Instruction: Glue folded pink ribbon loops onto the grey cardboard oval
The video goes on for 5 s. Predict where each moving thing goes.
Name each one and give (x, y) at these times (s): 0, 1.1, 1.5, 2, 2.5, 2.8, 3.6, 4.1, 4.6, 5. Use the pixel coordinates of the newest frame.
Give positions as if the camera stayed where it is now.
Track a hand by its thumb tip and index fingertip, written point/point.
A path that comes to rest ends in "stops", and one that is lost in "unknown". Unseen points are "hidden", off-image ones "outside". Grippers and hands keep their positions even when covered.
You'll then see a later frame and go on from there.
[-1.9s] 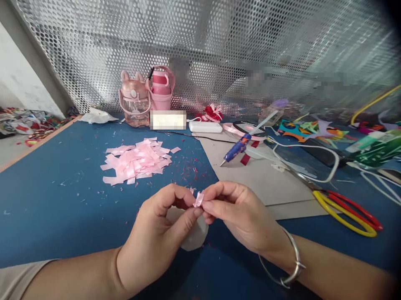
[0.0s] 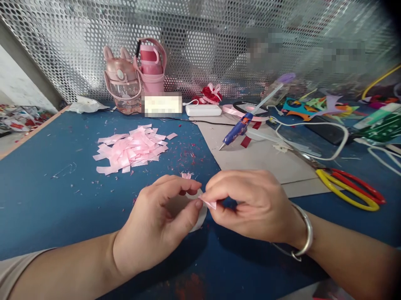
folded pink ribbon loop: (210, 203) (208, 206) (203, 198) (214, 212) (202, 216) (192, 220) (192, 220) (191, 223) (200, 183) (199, 197)
left hand: (195, 197)/(202, 193) (193, 198)/(205, 203) (193, 196)/(200, 202) (199, 209)/(205, 221) (191, 212)/(192, 223) (185, 197)/(195, 193) (170, 159)/(171, 175) (168, 165)/(169, 154) (190, 186)/(193, 182) (192, 192)/(200, 198)
right hand: (211, 195)/(207, 208) (205, 197)/(210, 204) (206, 193)/(207, 202) (223, 175)/(233, 175) (215, 175)/(220, 173) (209, 179)/(205, 186) (199, 195)/(188, 192) (193, 216)/(196, 221) (196, 186)/(195, 191) (193, 198)/(192, 199)

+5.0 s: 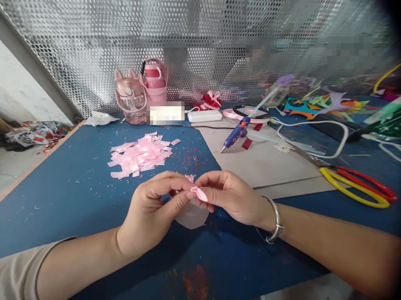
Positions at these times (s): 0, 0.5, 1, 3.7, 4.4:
grey cardboard oval: (192, 212) (192, 212) (192, 212) (194, 201) (194, 202)
folded pink ribbon loop: (199, 193) (203, 192) (199, 204) (204, 230) (204, 230)
blue hot glue gun: (236, 133) (236, 133) (236, 133) hidden (227, 162)
left hand: (194, 190)/(200, 195) (193, 195)/(197, 197) (195, 202)/(200, 209) (191, 229)/(206, 221) (186, 228)/(206, 218)
right hand: (193, 194)/(194, 197) (197, 194)/(195, 198) (196, 203)/(202, 211) unknown

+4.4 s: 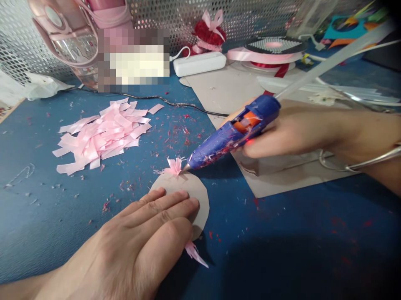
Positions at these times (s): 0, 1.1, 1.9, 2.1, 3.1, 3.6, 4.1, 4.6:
grey cardboard oval: (182, 200) (182, 211) stops
folded pink ribbon loop: (196, 254) (186, 231) (171, 196) (171, 195) (160, 174) (177, 195) (172, 195) (183, 211)
blue hot glue gun: (237, 131) (274, 98) (269, 90) (265, 89) (231, 93) stops
left hand: (167, 248)/(200, 230) (166, 219)/(179, 229) (168, 194)/(168, 208) (168, 192)/(169, 208) (160, 172)/(165, 186) (172, 195)/(177, 207) (167, 197)/(175, 206) (177, 200)/(184, 219)
right hand: (242, 144)/(240, 155) (266, 111)/(255, 101) (261, 93)/(255, 67) (261, 90)/(256, 79) (330, 99)/(302, 97) (175, 200)/(157, 205) (175, 192)/(171, 204) (179, 208)/(173, 207)

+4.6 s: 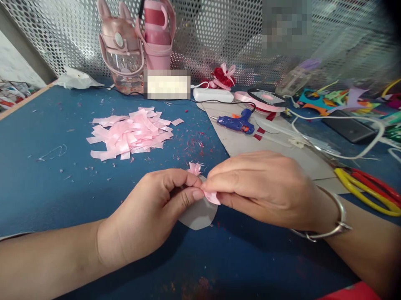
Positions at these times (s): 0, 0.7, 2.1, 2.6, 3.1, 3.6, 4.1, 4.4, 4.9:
grey cardboard oval: (197, 208) (199, 202) (199, 202) (199, 202) (199, 202) (199, 202) (195, 200) (195, 201) (197, 197)
folded pink ribbon loop: (212, 197) (199, 170) (195, 169) (198, 168) stops
left hand: (206, 190)/(209, 205) (192, 197)/(194, 190) (192, 196)/(188, 190) (192, 197)/(187, 191) (192, 197)/(186, 193) (192, 196)/(186, 191) (191, 197)/(183, 186) (189, 206)/(183, 193) (183, 204)/(176, 184)
right hand: (212, 193)/(205, 193) (203, 168)/(201, 174) (198, 167)/(193, 172) (205, 169)/(197, 172) (201, 167)/(195, 173) (204, 168)/(196, 169) (203, 206)/(212, 181) (207, 205)/(212, 191) (208, 224)/(211, 182)

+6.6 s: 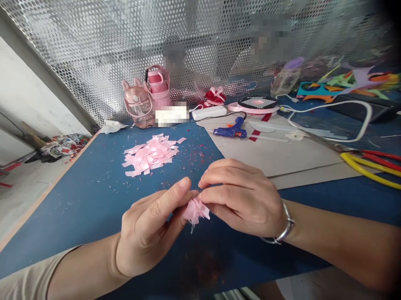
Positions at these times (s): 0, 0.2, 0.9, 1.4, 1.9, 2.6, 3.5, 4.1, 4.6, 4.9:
grey cardboard oval: (193, 198) (188, 191) (196, 200) (197, 203) (201, 205) (188, 208) (190, 209) (192, 212) (203, 221) (204, 220)
folded pink ribbon loop: (202, 211) (192, 202) (198, 216) (201, 218) (205, 218) (199, 202) (194, 186) (187, 186) (199, 198) (203, 206)
left hand: (185, 207)/(193, 174) (176, 199)/(179, 162) (184, 208)/(195, 173) (184, 208)/(196, 173) (185, 210)/(200, 175) (190, 199)/(194, 195) (192, 184)/(191, 192) (191, 186)/(191, 184) (189, 203)/(199, 193) (189, 206)/(204, 199)
right hand: (205, 191)/(201, 202) (200, 195)/(200, 200) (204, 198)/(203, 206) (205, 199)/(206, 210) (208, 198)/(212, 209) (196, 192)/(197, 196) (194, 188)/(196, 189) (197, 189)/(212, 198) (199, 197)/(201, 200) (198, 197)/(206, 203)

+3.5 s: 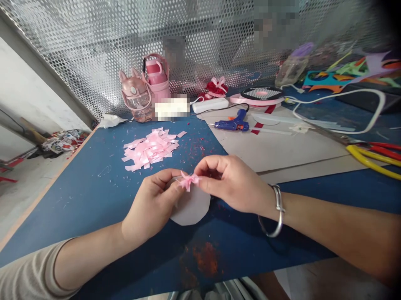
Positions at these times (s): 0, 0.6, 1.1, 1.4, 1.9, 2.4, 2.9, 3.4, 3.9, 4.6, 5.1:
grey cardboard oval: (190, 203) (192, 206) (203, 215) (205, 214) (194, 191) (186, 190) (187, 202) (182, 205) stops
folded pink ribbon loop: (194, 180) (187, 181) (199, 192) (204, 200) (195, 203) (188, 166) (195, 179) (196, 183) stops
blue hot glue gun: (232, 124) (232, 124) (232, 124) (232, 124) (232, 124) (232, 124) (232, 124) (232, 124) (232, 124) (233, 127) (232, 115)
left hand: (193, 178)/(192, 186) (191, 181)/(192, 178) (190, 197)/(200, 187) (190, 200)/(205, 193) (184, 200)/(189, 190) (177, 173)/(174, 157) (191, 194)/(184, 187) (154, 151)/(151, 152) (163, 143)/(162, 139) (174, 160)/(191, 155) (177, 164)/(192, 161)
right hand: (194, 183)/(197, 184) (198, 183)/(213, 192) (199, 191)/(202, 194) (199, 191)/(206, 197) (199, 194)/(198, 200) (195, 177)/(199, 164) (211, 160)/(206, 165) (215, 163)/(204, 161) (252, 119)/(240, 120) (253, 120)/(228, 120) (237, 122)/(219, 127)

